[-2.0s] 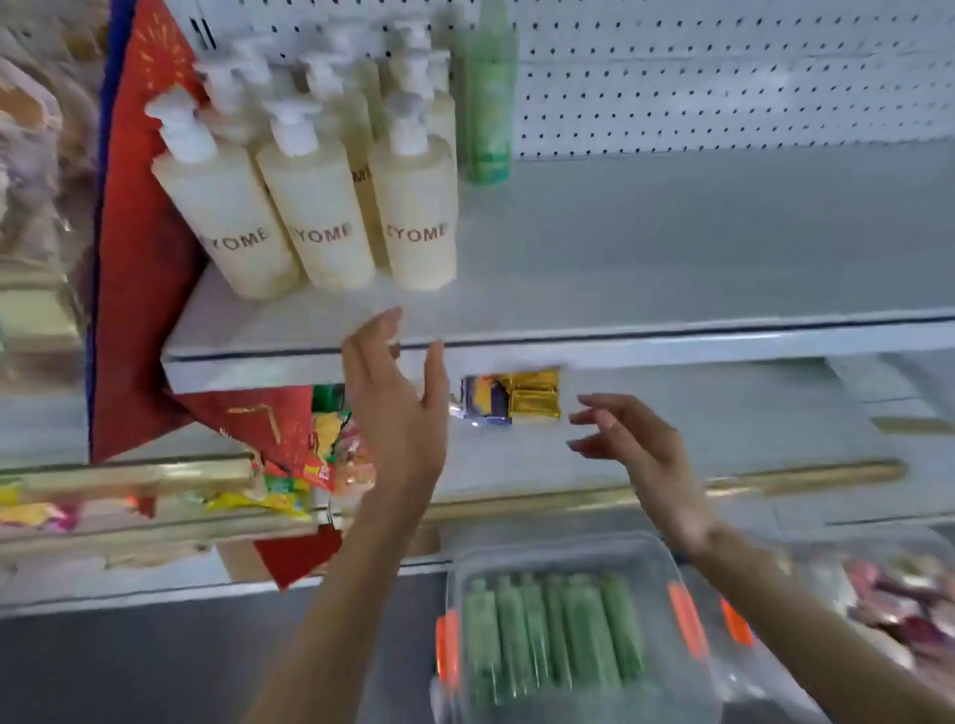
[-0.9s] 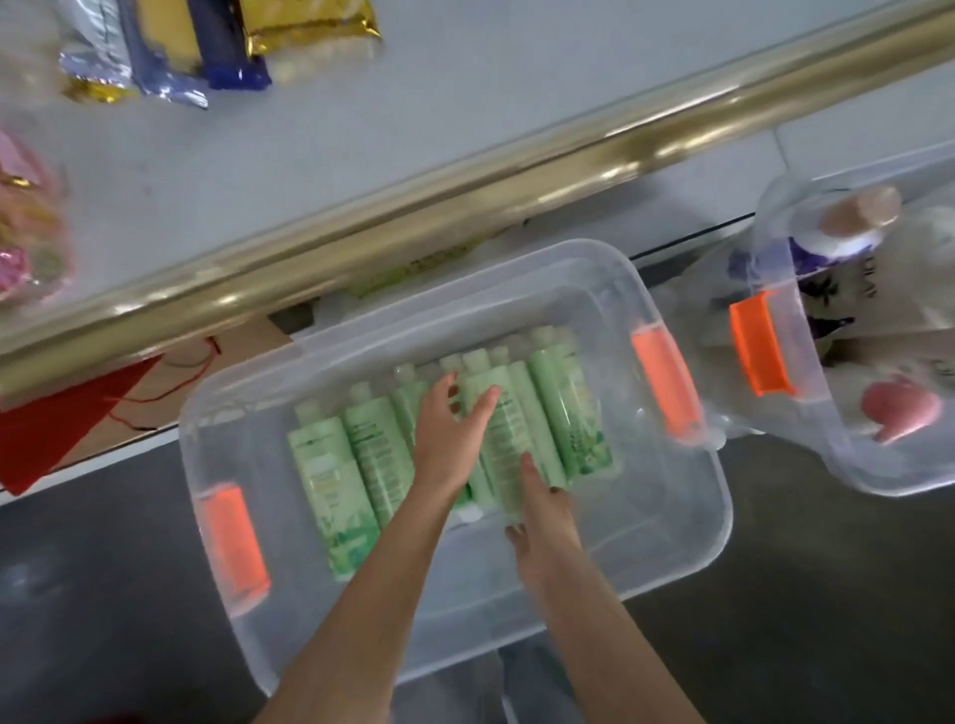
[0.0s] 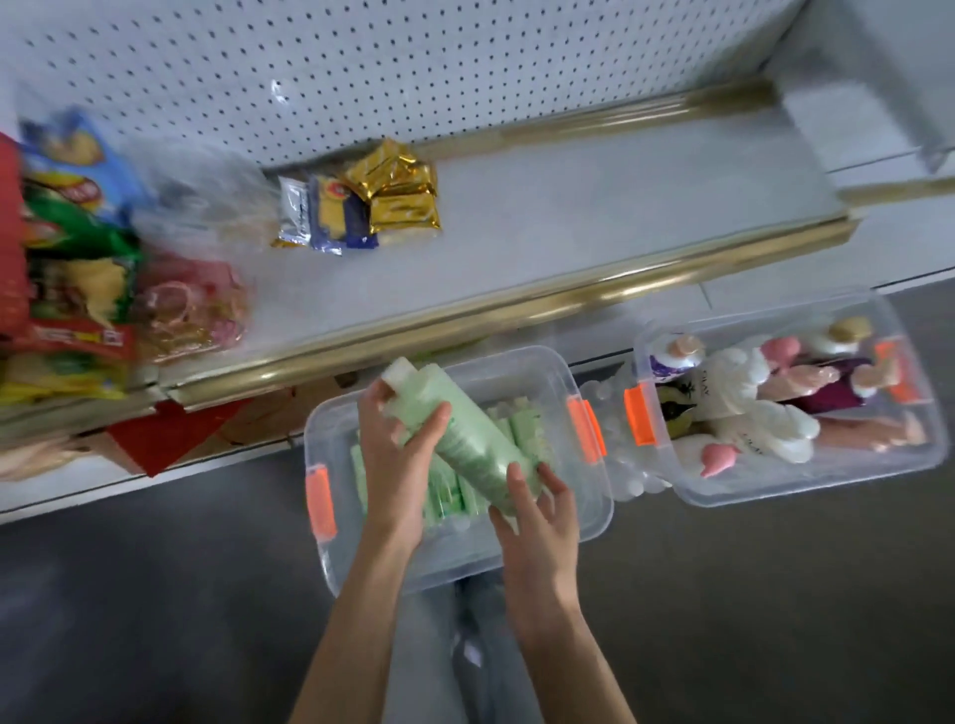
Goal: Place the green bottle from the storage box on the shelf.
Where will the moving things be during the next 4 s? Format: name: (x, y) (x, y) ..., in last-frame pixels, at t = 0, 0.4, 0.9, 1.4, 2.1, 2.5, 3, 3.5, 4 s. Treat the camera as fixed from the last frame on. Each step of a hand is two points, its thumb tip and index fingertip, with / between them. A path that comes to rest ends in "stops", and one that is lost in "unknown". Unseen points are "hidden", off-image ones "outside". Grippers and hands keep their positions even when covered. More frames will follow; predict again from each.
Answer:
green bottle: (460, 440) (166, 248) hidden outside outside outside outside outside outside
left hand: (447, 408)/(406, 375) (215, 161)/outside unknown
right hand: (513, 469)/(528, 460) (414, 384)/(437, 314) unknown

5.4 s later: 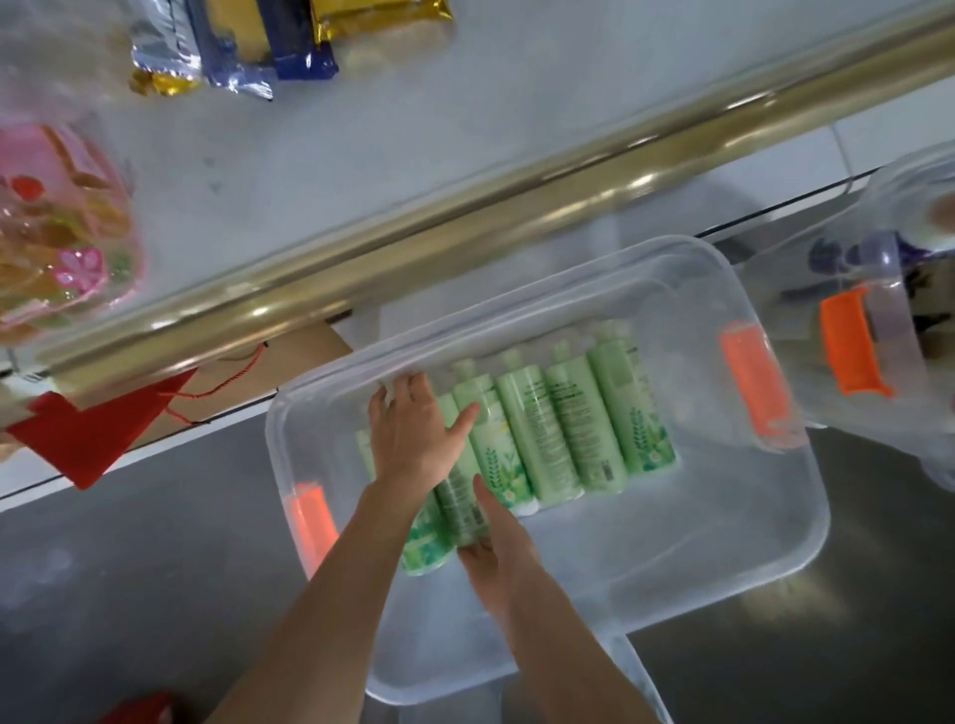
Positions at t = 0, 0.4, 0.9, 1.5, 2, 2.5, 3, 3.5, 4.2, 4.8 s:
green bottle: (457, 490) (470, 496) (563, 553) hidden hidden hidden hidden hidden hidden hidden
left hand: (472, 396)/(418, 368) (486, 411)/(428, 386) (595, 471)/(391, 379) unknown
right hand: (457, 485)/(461, 499) (467, 527)/(484, 505) outside/(629, 607) unknown

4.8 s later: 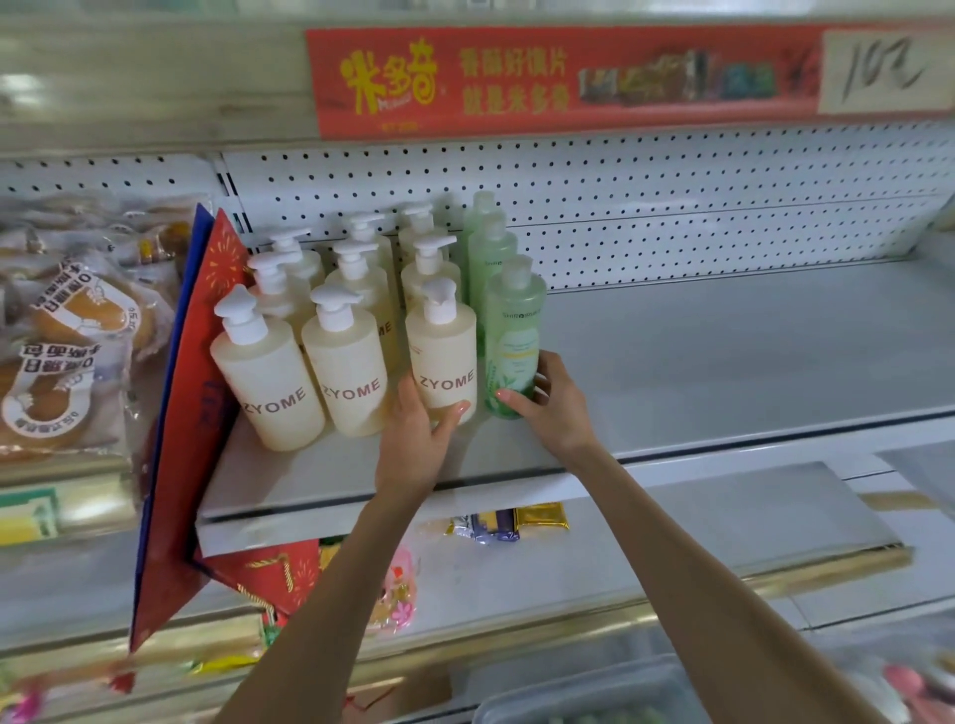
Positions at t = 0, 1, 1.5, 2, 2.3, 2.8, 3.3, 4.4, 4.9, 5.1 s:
green bottle: outside outside outside outside outside outside outside (679, 576) (630, 421) (621, 370)
left hand: (459, 403)/(422, 378) outside outside outside outside outside outside (663, 560)/(635, 521) (591, 410)/(564, 381) (472, 392)/(423, 365)
right hand: (498, 392)/(520, 357) outside outside outside outside outside outside (718, 655)/(646, 590) (630, 482)/(601, 438) (601, 427)/(603, 392)

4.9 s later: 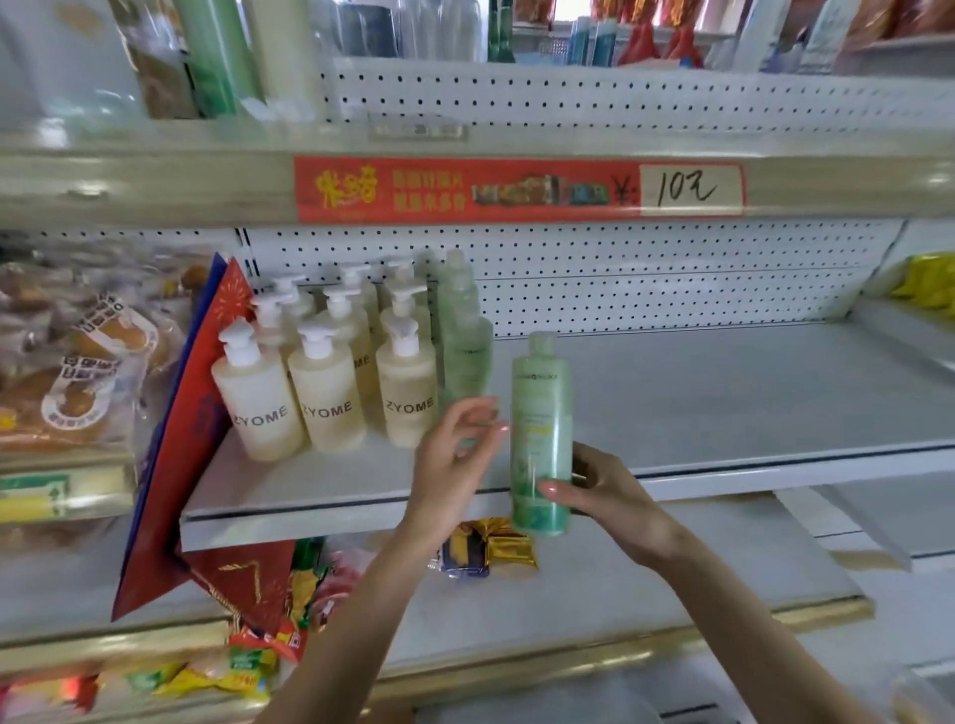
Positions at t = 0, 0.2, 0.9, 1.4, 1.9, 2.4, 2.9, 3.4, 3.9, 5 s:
green bottle: (540, 436) (550, 401) (519, 336) (503, 308) (502, 305) (502, 306) (501, 308) stops
left hand: (515, 428)/(497, 405) (424, 413)/(385, 389) (430, 419)/(392, 395) (430, 413)/(393, 383) (431, 409)/(391, 385) (430, 411)/(389, 383) (432, 412)/(394, 384) (432, 411)/(385, 377) (457, 478)/(424, 459) outside
right hand: (540, 487)/(529, 456) (534, 449)/(542, 421) (510, 375)/(525, 357) (495, 355)/(514, 339) (499, 352)/(510, 335) (490, 352)/(507, 344) (491, 356)/(503, 346) (494, 357)/(511, 351) (584, 443)/(583, 422) outside

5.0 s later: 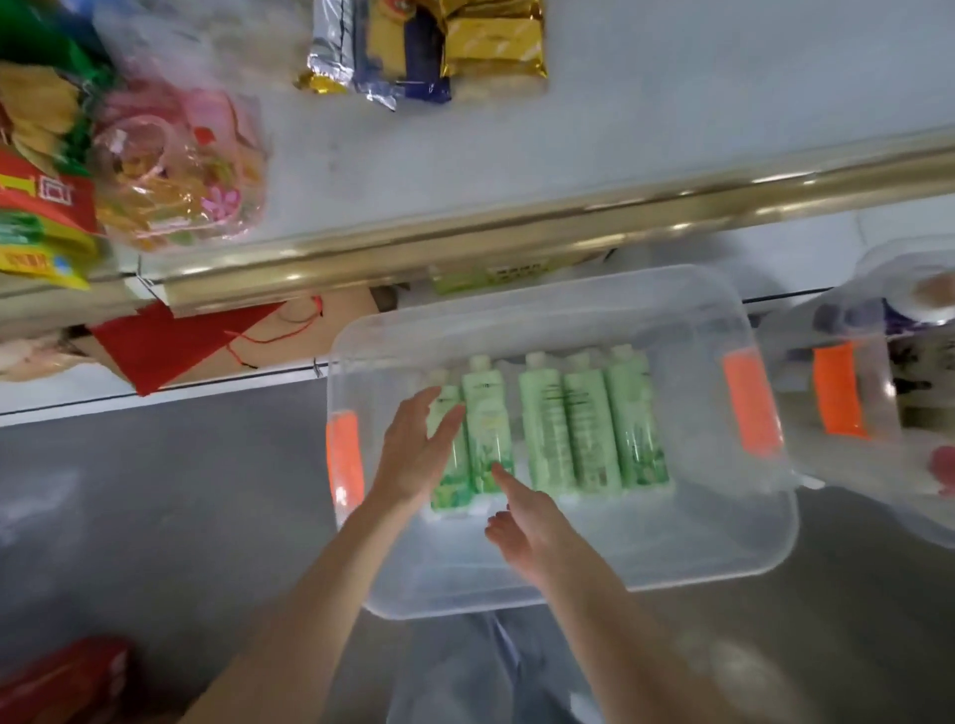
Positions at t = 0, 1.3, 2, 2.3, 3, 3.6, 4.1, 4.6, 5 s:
left hand: (458, 404)/(440, 383) (500, 395)/(509, 368) unknown
right hand: (488, 486)/(498, 487) (496, 486)/(537, 454) unknown

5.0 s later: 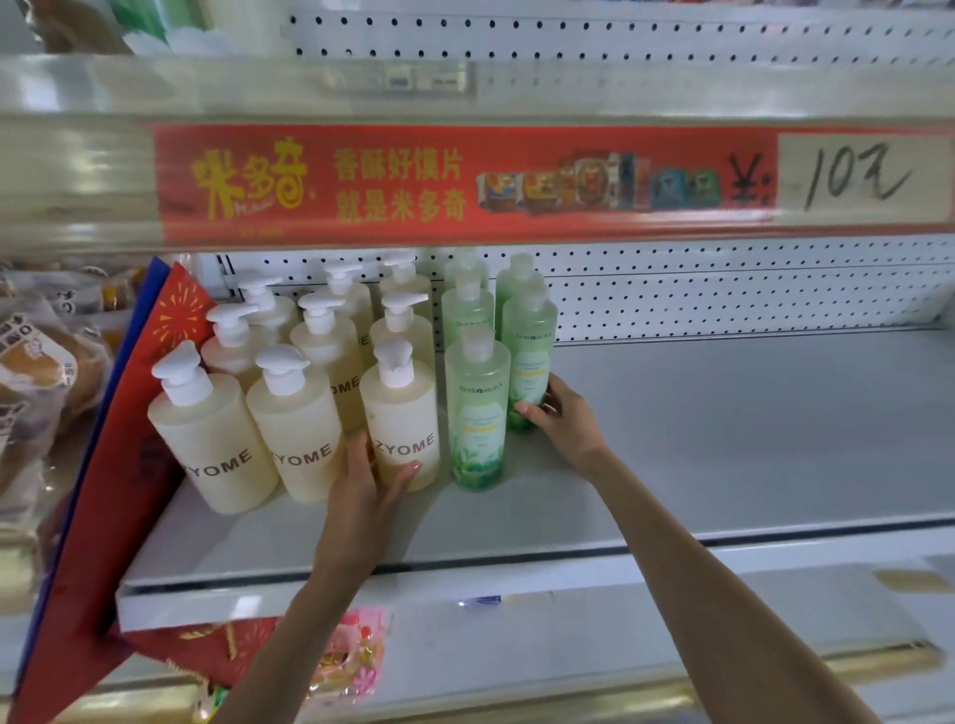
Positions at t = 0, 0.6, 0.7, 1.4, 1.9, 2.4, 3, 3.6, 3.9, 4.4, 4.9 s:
green bottle: outside outside outside outside outside outside outside outside (567, 504) (553, 418) (551, 412)
left hand: (412, 467)/(380, 433) (465, 626)/(427, 583) (488, 716)/(454, 666) outside outside outside outside outside/(581, 680) (465, 552)/(450, 498) (421, 470)/(378, 435) (427, 464)/(382, 440)
right hand: (517, 407)/(526, 379) (652, 569)/(636, 558) (657, 669)/(640, 661) outside outside outside outside outside/(613, 680) (561, 517)/(574, 484) (542, 433)/(562, 398) (535, 471)/(552, 434)

